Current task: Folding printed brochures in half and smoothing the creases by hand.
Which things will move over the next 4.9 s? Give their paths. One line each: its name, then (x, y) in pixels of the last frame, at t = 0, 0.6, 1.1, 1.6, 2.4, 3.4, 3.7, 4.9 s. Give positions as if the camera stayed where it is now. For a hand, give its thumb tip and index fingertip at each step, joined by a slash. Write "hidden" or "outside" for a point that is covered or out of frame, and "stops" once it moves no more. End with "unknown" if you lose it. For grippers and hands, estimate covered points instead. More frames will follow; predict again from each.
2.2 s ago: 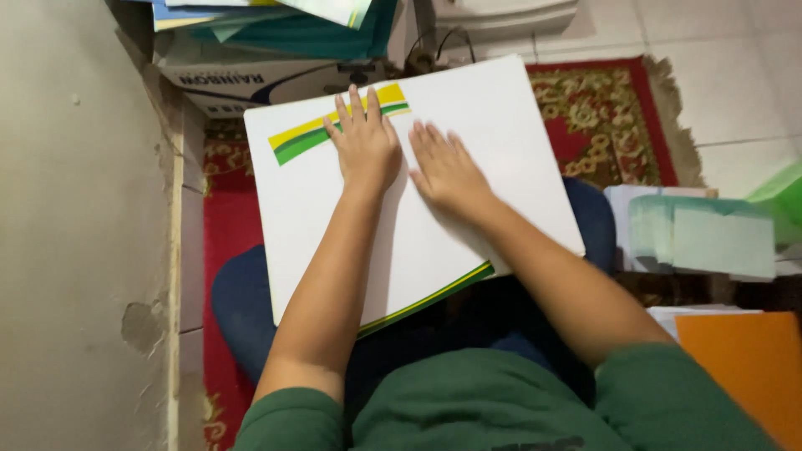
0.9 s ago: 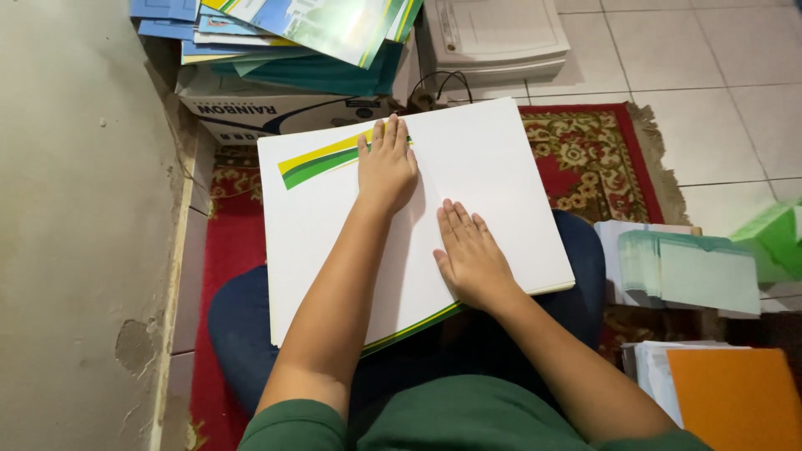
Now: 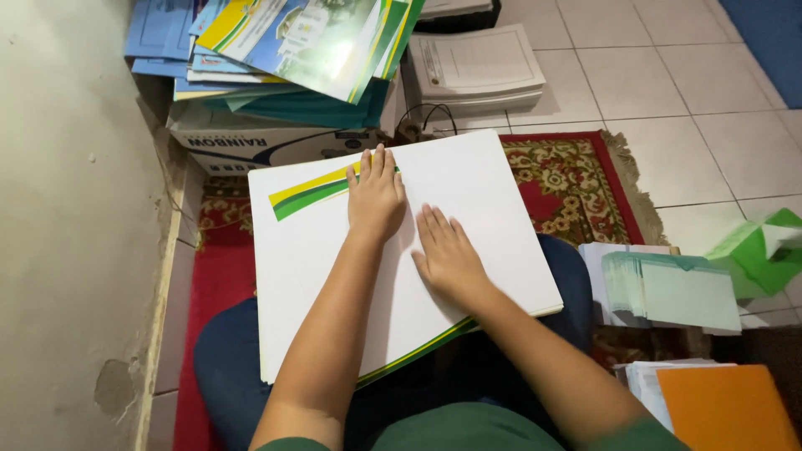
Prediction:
green and yellow brochure with building photo: (372, 268) (380, 271) (394, 204) (399, 230) (414, 204) (407, 91) (363, 30) (269, 73)
left hand: (398, 178)/(389, 153) (399, 178)/(392, 158) (447, 208)/(436, 203) (382, 257)/(393, 253) (381, 225)/(385, 234) (326, 166)/(360, 181) (357, 166)/(371, 179) (317, 167)/(284, 150)
right hand: (414, 252)/(420, 217) (444, 286)/(452, 247) (475, 275)/(470, 242) (456, 298)/(443, 273) (471, 288)/(468, 284) (497, 206)/(489, 199) (434, 112)/(429, 110) (452, 264)/(449, 252)

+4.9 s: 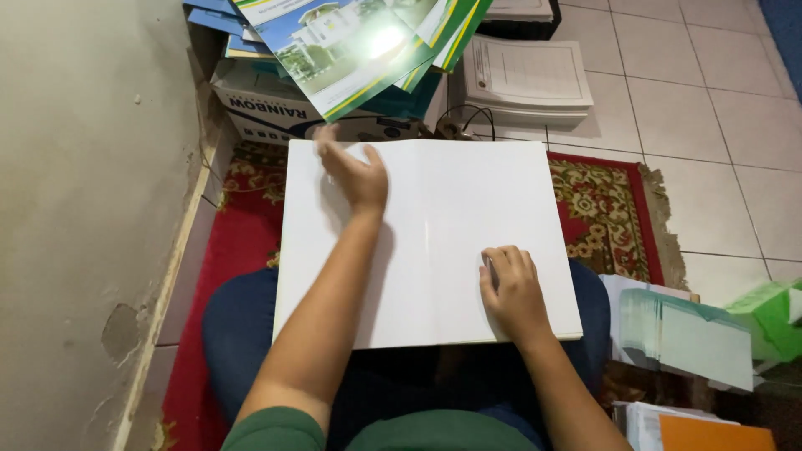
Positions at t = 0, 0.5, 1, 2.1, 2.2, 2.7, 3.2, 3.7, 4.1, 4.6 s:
green and yellow brochure with building photo: (338, 40) (353, 17) (360, 21) stops
green and yellow brochure with building photo: (426, 238) (426, 238) (426, 238) (426, 238) (430, 235) (437, 235) (450, 241) (469, 236) (397, 232) (415, 252)
left hand: (364, 146)/(337, 122) (390, 71)/(367, 75) (449, 151)/(451, 140) (449, 217)/(453, 211) (449, 218)/(452, 213) (439, 213)/(444, 206) (450, 213)/(450, 202) (442, 199)/(452, 200) (284, 179)/(345, 176) (361, 244)/(350, 219)
right hand: (483, 270)/(482, 258) (492, 267)/(490, 258) (487, 267)/(488, 256) (537, 145)/(543, 130) (535, 135)/(537, 133) (580, 133)/(575, 131) (593, 261)/(594, 244) (540, 257)/(527, 238) (488, 271)/(482, 247) (496, 268)/(496, 246)

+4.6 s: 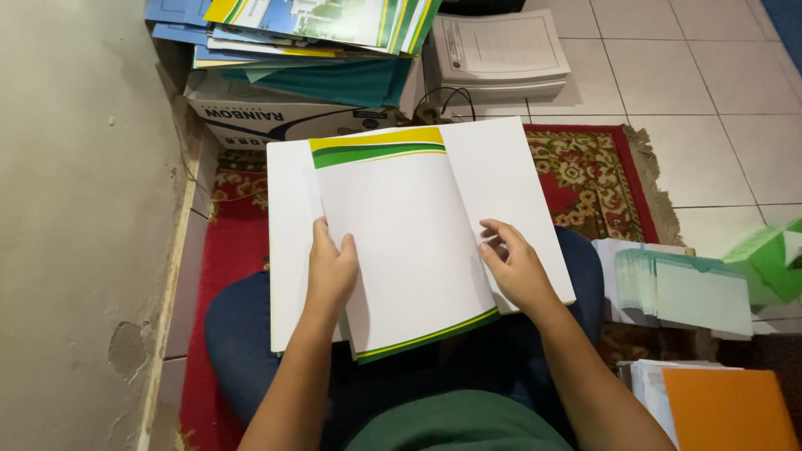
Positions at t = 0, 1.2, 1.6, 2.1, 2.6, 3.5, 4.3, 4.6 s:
left hand: (347, 239)/(334, 216) (435, 181)/(430, 153) stops
right hand: (482, 247)/(480, 226) (453, 247)/(461, 210) (440, 183)/(439, 147) (451, 220)/(454, 186) (434, 159)/(434, 126) (437, 179)/(440, 143) (452, 241)/(460, 206) (438, 186)/(442, 153)

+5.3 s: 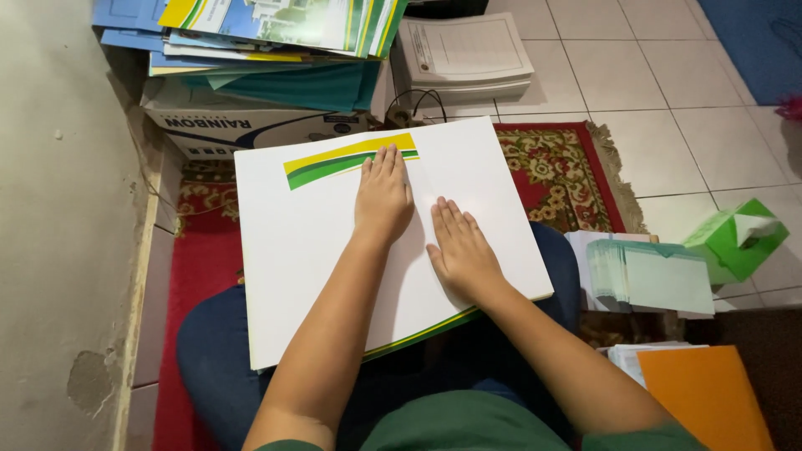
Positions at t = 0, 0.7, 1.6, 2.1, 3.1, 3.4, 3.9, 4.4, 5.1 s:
left hand: (401, 183)/(399, 153) (398, 182)/(396, 154) (418, 173)/(394, 153) (414, 180)/(406, 156) (430, 185)/(419, 155) (429, 180)/(415, 149) (423, 173)/(406, 147) (421, 170)/(411, 143) (415, 171)/(406, 143)
right hand: (430, 245)/(435, 209) (407, 185)/(408, 149) (395, 161)/(393, 126) (427, 232)/(435, 200) (430, 255)/(438, 218) (413, 214)/(417, 178) (405, 193)/(401, 151) (433, 260)/(437, 221) (433, 255)/(438, 218)

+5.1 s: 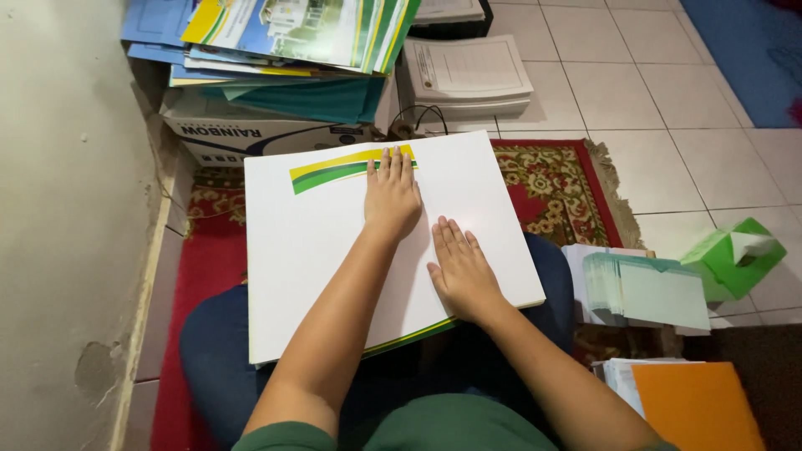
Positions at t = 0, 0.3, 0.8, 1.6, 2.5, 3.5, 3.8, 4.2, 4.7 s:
left hand: (414, 182)/(406, 156) (412, 174)/(394, 150) (406, 171)/(391, 151) (424, 163)/(408, 138) (405, 177)/(391, 153) (424, 156)/(406, 134) (428, 179)/(414, 151) (428, 213)/(420, 184) (421, 204)/(414, 172)
right hand: (429, 264)/(435, 228) (414, 208)/(413, 173) (410, 207)/(411, 165) (435, 282)/(443, 244) (401, 178)/(401, 143) (432, 262)/(437, 225) (429, 259)/(433, 223) (429, 289)/(442, 250) (418, 250)/(434, 215)

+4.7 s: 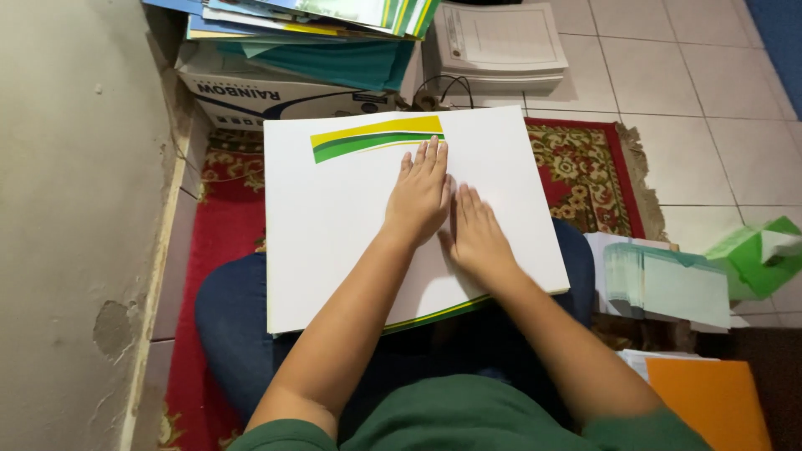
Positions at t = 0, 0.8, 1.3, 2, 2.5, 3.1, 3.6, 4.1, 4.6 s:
green and yellow brochure with building photo: (406, 222) (405, 225) (410, 222) (430, 204) (426, 201) (419, 50) outside stops
left hand: (447, 180)/(443, 146) (445, 177)/(437, 143) (439, 179)/(447, 168) (416, 220)/(437, 264) (398, 225)/(416, 249) (340, 240)/(292, 211) (340, 242)/(296, 211) (451, 282)/(438, 219) (478, 263)/(467, 200)
right hand: (439, 229)/(458, 193) (460, 256)/(477, 218) (485, 267)/(474, 249) (534, 260)/(532, 232) (533, 256)/(510, 250) (511, 135)/(511, 106) (442, 39)/(469, 13) (442, 219)/(398, 204) (540, 228)/(467, 189)

